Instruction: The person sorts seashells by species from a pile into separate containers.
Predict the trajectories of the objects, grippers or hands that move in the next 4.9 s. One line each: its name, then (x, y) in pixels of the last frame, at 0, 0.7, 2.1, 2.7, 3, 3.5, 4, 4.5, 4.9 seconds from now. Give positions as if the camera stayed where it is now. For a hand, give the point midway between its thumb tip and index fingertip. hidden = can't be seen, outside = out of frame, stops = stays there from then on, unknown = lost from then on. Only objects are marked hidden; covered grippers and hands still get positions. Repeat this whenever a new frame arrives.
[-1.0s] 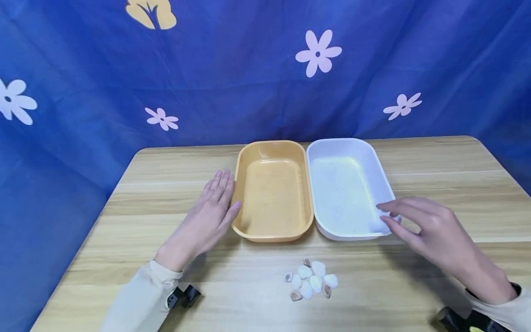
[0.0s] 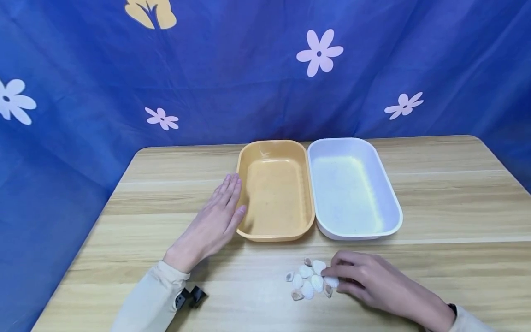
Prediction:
white seashell: (332, 281) (333, 281) (327, 303) (296, 244) (285, 222) (270, 214) (264, 211) (267, 214) (267, 214)
right hand: (316, 283) (316, 287) (311, 308) (282, 248) (270, 225) (257, 216) (249, 213) (255, 204) (275, 228)

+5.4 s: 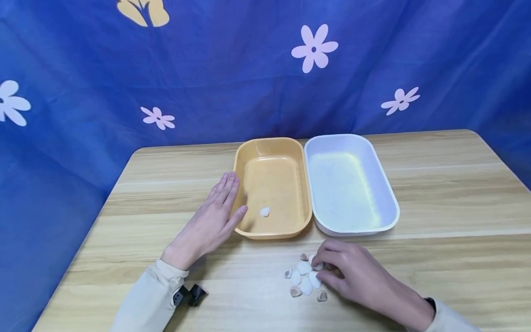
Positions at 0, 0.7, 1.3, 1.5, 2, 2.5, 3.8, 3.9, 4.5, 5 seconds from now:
white seashell: (314, 279) (315, 280) (319, 280) (319, 281) (318, 276) (318, 271) (276, 213) (275, 211) (269, 201) (270, 191)
right hand: (301, 274) (299, 285) (303, 285) (303, 287) (302, 281) (302, 274) (263, 215) (261, 213) (255, 203) (256, 192)

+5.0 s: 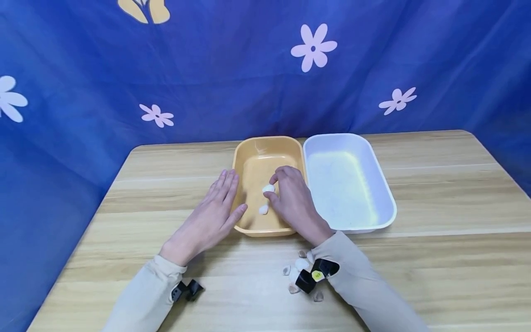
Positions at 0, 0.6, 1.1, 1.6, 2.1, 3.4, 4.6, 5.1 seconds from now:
right hand: (255, 190) (252, 194) (249, 194) (260, 187) (274, 203) (305, 257) (299, 262) (301, 267)

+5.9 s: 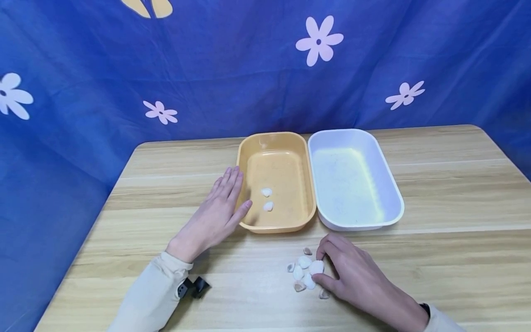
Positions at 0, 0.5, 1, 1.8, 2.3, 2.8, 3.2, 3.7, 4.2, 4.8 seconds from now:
white seashell: (316, 267) (308, 263) (309, 247) (291, 204) (283, 198) (279, 197) (279, 196) (280, 195) (280, 202) (280, 202)
right hand: (303, 272) (293, 267) (294, 249) (277, 208) (271, 202) (266, 200) (266, 198) (267, 199) (266, 198) (269, 206)

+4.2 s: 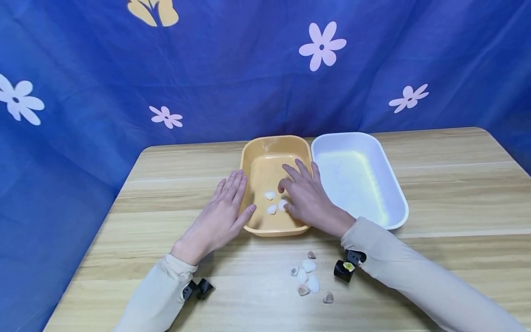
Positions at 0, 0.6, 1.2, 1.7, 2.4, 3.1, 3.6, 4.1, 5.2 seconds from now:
white seashell: (309, 266) (309, 266) (309, 266) (309, 266) (309, 269) (310, 275) (311, 270) (305, 231) (296, 201)
right hand: (270, 201) (273, 209) (294, 248) (298, 263) (294, 274) (295, 281) (295, 274) (288, 235) (279, 202)

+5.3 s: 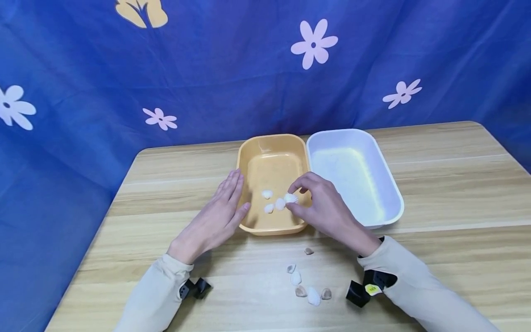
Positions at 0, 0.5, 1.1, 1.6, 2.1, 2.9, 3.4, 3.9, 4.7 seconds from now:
white seashell: (290, 198) (286, 194) (280, 192) (277, 192) (279, 187) (273, 181) stops
right hand: (274, 201) (270, 197) (264, 194) (263, 193) (265, 188) (280, 198) (287, 230) (289, 262) (298, 296)

